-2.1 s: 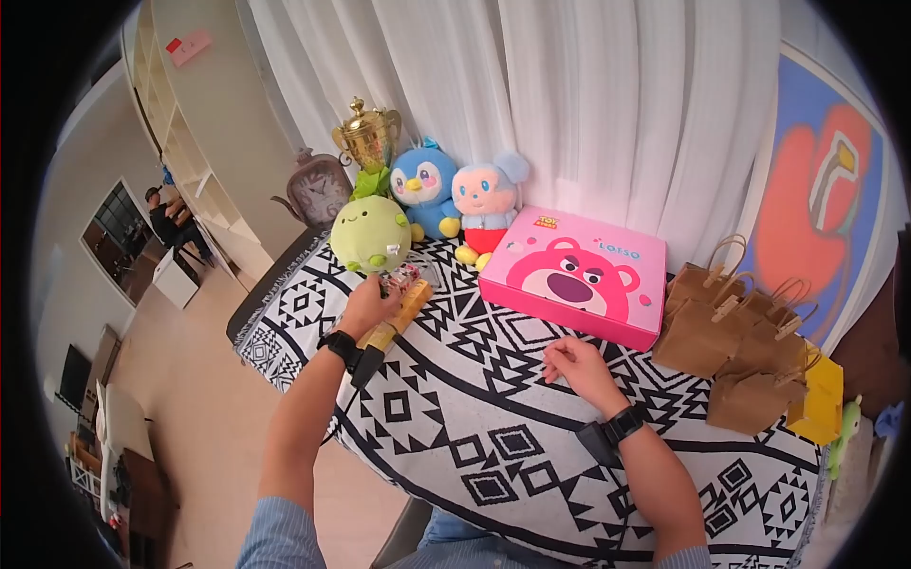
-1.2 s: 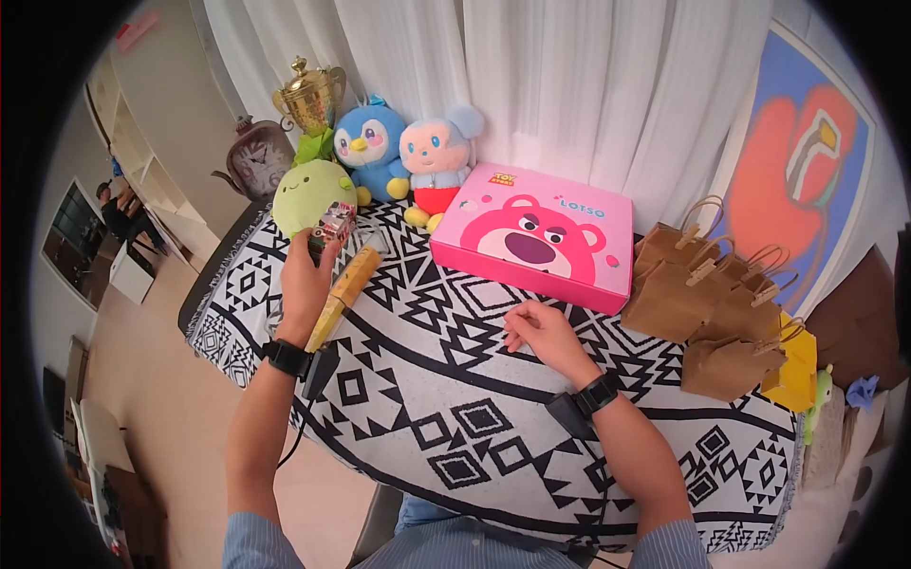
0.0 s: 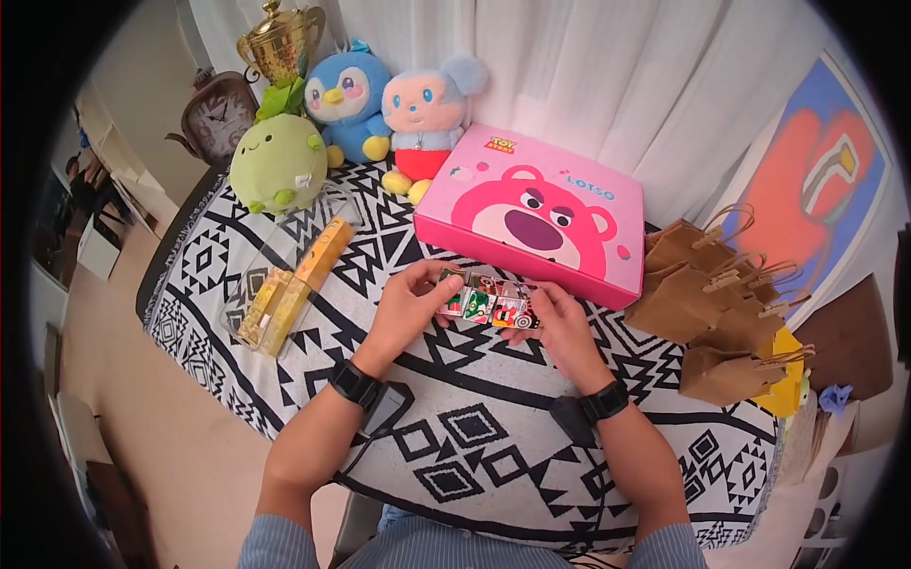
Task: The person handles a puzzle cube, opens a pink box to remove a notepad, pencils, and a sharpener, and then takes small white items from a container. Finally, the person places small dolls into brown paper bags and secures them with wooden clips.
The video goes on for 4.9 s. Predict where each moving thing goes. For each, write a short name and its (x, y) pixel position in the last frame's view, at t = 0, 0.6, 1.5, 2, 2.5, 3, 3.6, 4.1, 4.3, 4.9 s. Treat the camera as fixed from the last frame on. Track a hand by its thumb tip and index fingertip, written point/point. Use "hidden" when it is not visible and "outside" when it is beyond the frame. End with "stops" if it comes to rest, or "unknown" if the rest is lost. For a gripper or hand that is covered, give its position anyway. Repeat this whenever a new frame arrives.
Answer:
colorful folding puzzle cube: (491, 304) (493, 302) (486, 323) (496, 329) (488, 330) (474, 325) (472, 300) (448, 270) stops
left hand: (458, 281)/(459, 270) (485, 326)/(481, 281) (442, 266)/(457, 289) (441, 272)/(444, 285) (476, 377)/(457, 397) (440, 315)/(426, 323) (511, 380)/(523, 373) (456, 315)/(452, 333) (444, 339)/(423, 359) (272, 319)/(265, 295)
right hand: (534, 292)/(516, 291) (551, 284)/(519, 292) (527, 305)/(519, 288) (555, 286)/(538, 276) (570, 285)/(535, 334) (572, 275)/(538, 305) (565, 277)/(537, 312) (530, 308)/(520, 297) (530, 304)/(521, 300) (530, 300)/(523, 297)

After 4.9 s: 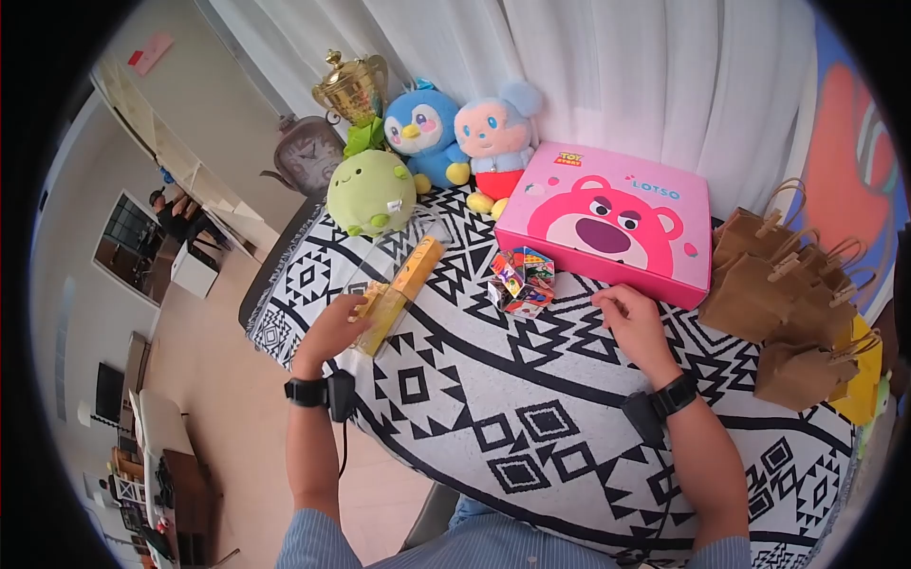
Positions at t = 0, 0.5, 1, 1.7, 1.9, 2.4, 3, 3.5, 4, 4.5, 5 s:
flat yellow patterned box: (377, 319) (378, 319) (381, 320) (351, 292) (372, 308) (476, 380) stops
long narrow yellow-orange box: (417, 267) (417, 267) (417, 267) (417, 267) (417, 267) (417, 267) (427, 256) (422, 263) (408, 252) (457, 297) (442, 305)
left hand: (370, 323)/(364, 304) (380, 328)/(373, 289) (393, 314)/(374, 291) (344, 271)/(331, 262) (357, 278)/(351, 266) (431, 300)/(420, 269) (441, 291)/(422, 258) (430, 265)/(412, 262) (437, 251)/(410, 249) (472, 307)/(457, 299) (505, 328)/(477, 263)

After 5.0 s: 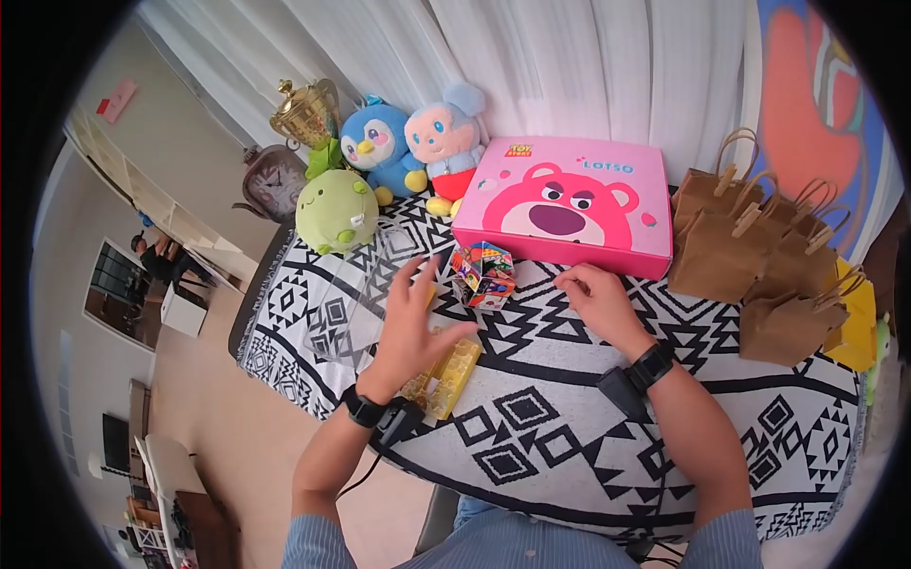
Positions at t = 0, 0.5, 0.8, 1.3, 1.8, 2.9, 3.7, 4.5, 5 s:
colorful folding puzzle cube: (483, 275) (483, 277) (468, 286) (513, 302) (520, 297) (499, 301) (467, 324) (454, 335) (454, 335)
left hand: (468, 321)/(431, 262) (500, 297)/(491, 250) (486, 316)/(480, 256) (524, 336)/(505, 268) (488, 295)/(511, 291) (469, 295)/(471, 291) (449, 315)/(447, 297) (389, 334)/(372, 319) (451, 403)/(402, 340)
right hand: (567, 284)/(560, 283) (567, 285)/(561, 283) (567, 285)/(561, 283) (525, 347)/(522, 274) (552, 280)/(526, 281) (536, 314)/(545, 288) (502, 359)/(495, 326) (565, 270)/(555, 278) (538, 301)/(536, 299)

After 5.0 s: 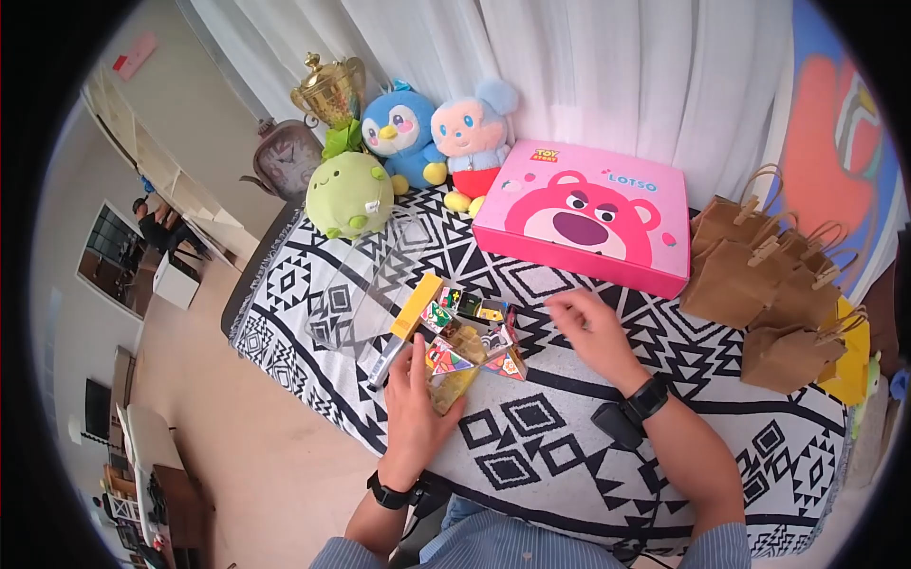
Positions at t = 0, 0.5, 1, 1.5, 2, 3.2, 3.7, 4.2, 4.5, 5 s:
colorful folding puzzle cube: (471, 334) (485, 346) (431, 332) (436, 329) (435, 320) stops
flat yellow patterned box: (451, 373) (445, 358) (384, 357) (384, 356) (398, 364) stops
long narrow yellow-orange box: (416, 309) (416, 309) (395, 295) stops
left hand: (457, 404)/(414, 337) (470, 392)/(468, 351) (424, 377)/(419, 334) (460, 380)/(451, 330) (490, 387)/(490, 346) (572, 317)/(573, 313) stops
right hand: (557, 309)/(554, 307) (549, 323)/(546, 319) (551, 323)/(549, 320) (556, 320)/(553, 317) (590, 286)/(583, 279) (611, 258)/(615, 243) (574, 246)/(560, 210) (573, 248)/(561, 201) (564, 249)/(554, 209) (569, 207)/(555, 168)

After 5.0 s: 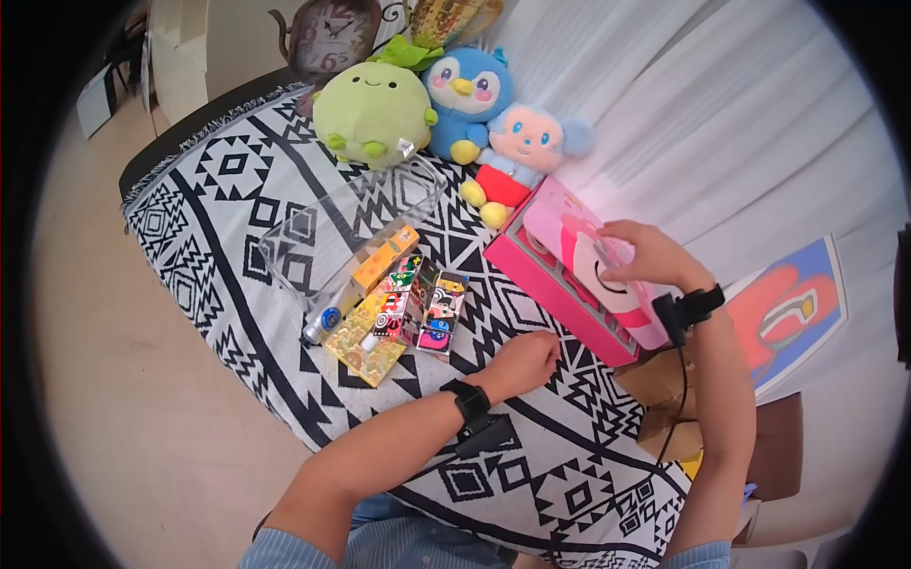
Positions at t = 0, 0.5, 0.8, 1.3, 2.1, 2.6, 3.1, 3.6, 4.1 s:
pink Lotso bear box: (572, 272) (589, 253) (590, 251) (585, 254) (577, 258) (573, 262) (580, 265) (569, 271) (569, 271)
pink Lotso pencil pack: hidden (635, 308) (635, 308) (635, 308) (635, 308) (632, 317) (647, 324) (578, 370) (601, 374)
left hand: (551, 358)/(551, 356) (553, 357)/(553, 354) (555, 358)/(555, 355) (553, 359)/(554, 356) (555, 358)/(554, 354) (555, 359)/(553, 355) (554, 357)/(550, 355) (553, 344)/(553, 351) (551, 334)/(558, 330)
right hand: (611, 276)/(606, 236) (685, 196)/(706, 206) (698, 194)/(698, 209) (651, 237)/(658, 213) (627, 286)/(636, 287) (619, 292)/(617, 288) (637, 307)/(641, 294) (558, 407)/(567, 378) (593, 397)/(583, 393)

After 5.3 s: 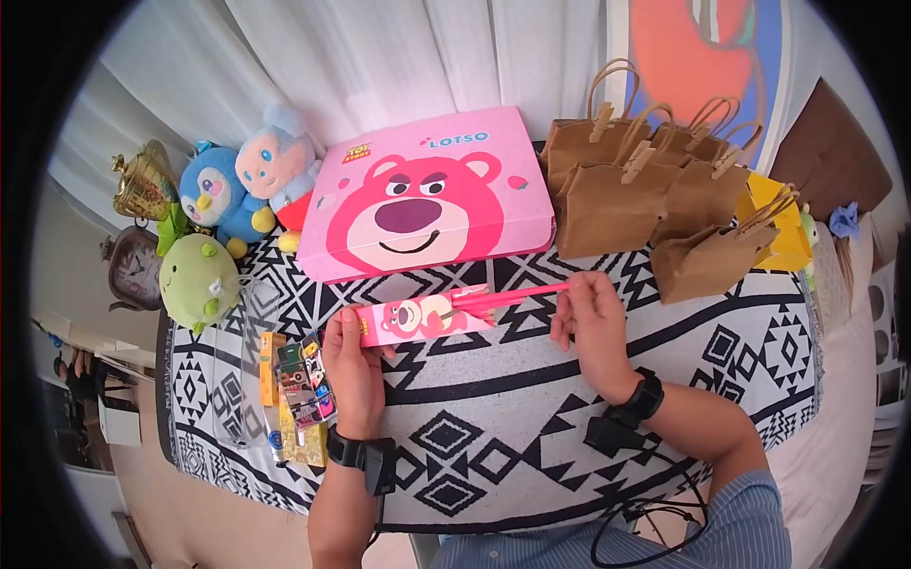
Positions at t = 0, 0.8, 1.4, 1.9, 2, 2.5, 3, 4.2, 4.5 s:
pink Lotso pencil pack: (416, 319) (412, 324) (387, 306) (422, 332) (435, 339) (392, 312) (386, 310) (444, 334) (416, 318)
pink pencil: (512, 294) (452, 356) stops
pink pencil: hidden (487, 313) (508, 272) (476, 341) stops
pink pencil: hidden hidden hidden hidden (501, 329) (501, 298) (519, 292) (498, 310) (498, 310)
left hand: (344, 310)/(364, 308) (335, 314)/(359, 313) (320, 320)/(346, 314) (342, 314)/(366, 315) (355, 315)/(378, 317) (320, 312)/(340, 307) (319, 317)/(344, 311) (384, 322)/(393, 305) (349, 314)/(361, 311)
right hand: (578, 277)/(567, 289) (535, 307)/(524, 317) (575, 275)/(565, 283) (522, 329)/(515, 331) (519, 339)/(520, 342) (549, 294)/(539, 302) (595, 265)/(585, 275) (514, 346)/(516, 335) (524, 325)/(519, 320)

